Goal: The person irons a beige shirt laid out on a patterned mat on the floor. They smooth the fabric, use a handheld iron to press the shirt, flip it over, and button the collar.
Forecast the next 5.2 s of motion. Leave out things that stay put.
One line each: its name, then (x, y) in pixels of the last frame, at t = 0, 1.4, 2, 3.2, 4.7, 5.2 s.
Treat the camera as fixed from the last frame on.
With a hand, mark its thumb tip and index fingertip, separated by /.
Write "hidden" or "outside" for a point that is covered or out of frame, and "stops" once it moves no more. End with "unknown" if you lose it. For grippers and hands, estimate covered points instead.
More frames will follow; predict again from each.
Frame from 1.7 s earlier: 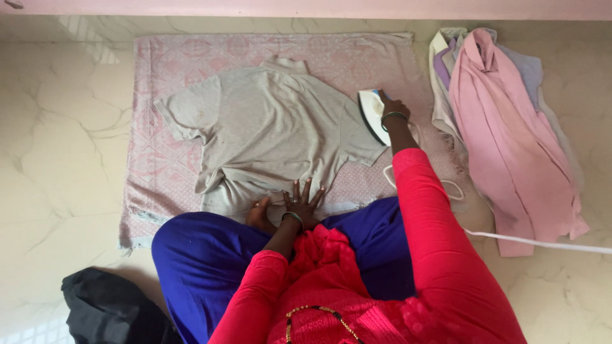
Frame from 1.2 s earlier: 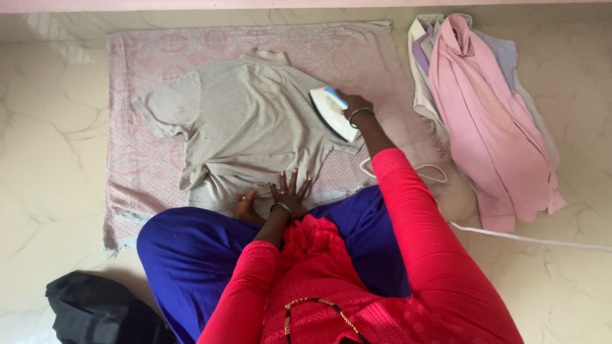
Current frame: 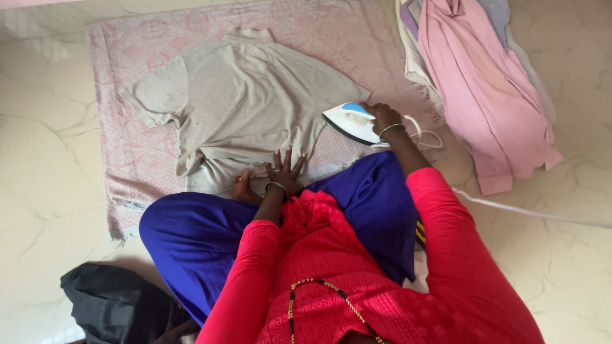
beige polo shirt: (247, 107) (244, 117) (242, 115) (259, 119) (237, 118) (258, 132)
white and blue iron: (352, 122) (328, 101) (338, 93) (410, 95) (388, 103) (388, 103)
left hand: (302, 190)/(304, 156) (303, 183)/(289, 151) (303, 186)/(289, 149) (301, 186)/(292, 149) (283, 159)/(286, 145) (339, 161)/(345, 144)
right hand: (373, 122)/(360, 104) (347, 111)/(335, 85) (358, 99)/(347, 73) (388, 114)/(407, 112) (299, 160)/(313, 140) (276, 145)/(287, 128)

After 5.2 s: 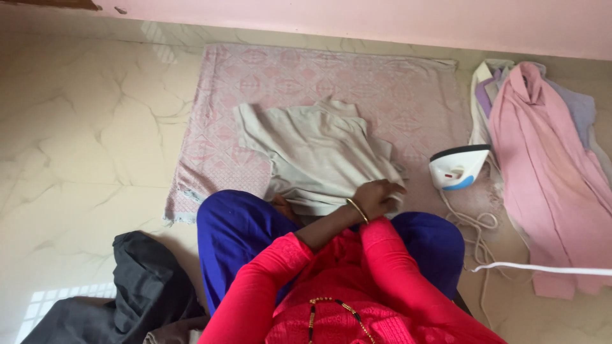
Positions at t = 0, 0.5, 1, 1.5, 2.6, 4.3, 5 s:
beige polo shirt: (320, 158) (352, 53) (278, 124) (311, 150) (317, 169) (376, 22) (338, 126)
left hand: (394, 204)/(404, 189) (317, 125)/(316, 104) (260, 155)/(245, 144) (290, 185)/(292, 172) (231, 194)/(219, 166) (222, 10)/outside (254, 162)/(253, 163)
right hand: (331, 174)/(345, 161) (294, 88)/(301, 79) (327, 160)/(348, 150) (407, 167)/(413, 155) (419, 237)/(405, 223) (553, 29)/(561, 5) (400, 190)/(398, 182)

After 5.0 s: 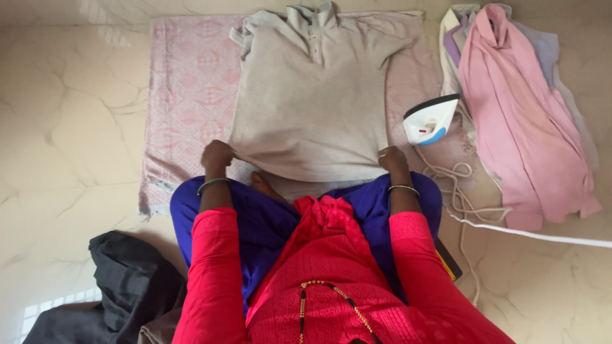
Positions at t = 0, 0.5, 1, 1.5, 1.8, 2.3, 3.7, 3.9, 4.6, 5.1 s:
beige polo shirt: (312, 100) (308, 95) (308, 91) (310, 94) (309, 100) (309, 101) (312, 95) (310, 105) (306, 128) (303, 127)
left hand: (227, 150)/(226, 152) (224, 159)/(216, 160) (218, 140)/(217, 138) (216, 146)/(217, 142) (218, 150)/(216, 151) (225, 165)/(221, 159) (218, 99)/(217, 101) (226, 130)/(217, 139) (230, 173)/(219, 167) (235, 161)/(229, 153)
right hand: (382, 160)/(380, 152) (373, 166)/(374, 156) (392, 138)/(396, 128) (392, 152)/(390, 142) (387, 155)/(383, 148) (372, 169)/(372, 166) (406, 87)/(402, 91) (397, 112)/(395, 118) (388, 154)/(392, 152) (367, 153)/(376, 135)

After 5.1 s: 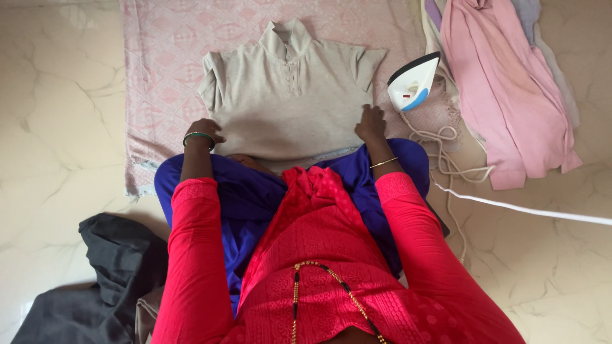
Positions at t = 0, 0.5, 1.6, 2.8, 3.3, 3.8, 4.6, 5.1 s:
beige polo shirt: (293, 103) (291, 101) (302, 103) (305, 97) (301, 105) (304, 113) stops
left hand: (225, 141)/(218, 133) (221, 161)/(216, 159) (288, 160)/(281, 159) (290, 159)/(291, 144) (298, 127)/(300, 113) (301, 105)/(304, 90) (306, 95)/(304, 95) (306, 93)/(304, 94)
right hand: (358, 127)/(365, 108) (336, 151)/(343, 144) (296, 161)/(298, 156) (314, 127)/(314, 115) (307, 87)/(309, 87) (308, 92)/(313, 91) (312, 96)/(310, 97) (308, 94)/(309, 95)

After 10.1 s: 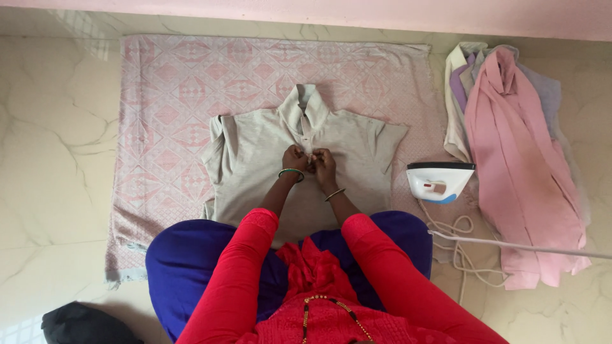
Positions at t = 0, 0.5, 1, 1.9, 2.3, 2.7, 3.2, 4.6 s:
beige polo shirt: (306, 180) (300, 178) (293, 178) (298, 173) (300, 174) (300, 175) (302, 179) (302, 181)
left hand: (308, 155)/(302, 153) (230, 137)/(219, 121) (175, 152)/(157, 150) (301, 115)/(306, 96) (297, 101)/(288, 102) (284, 104)/(284, 97) (274, 102)/(275, 99) (294, 135)/(295, 130)
right hand: (314, 155)/(314, 153) (317, 152)/(315, 153) (317, 151)/(314, 153) (332, 118)/(335, 110) (328, 101)/(335, 101) (332, 94)/(332, 95) (341, 102)/(339, 100) (330, 128)/(334, 128)

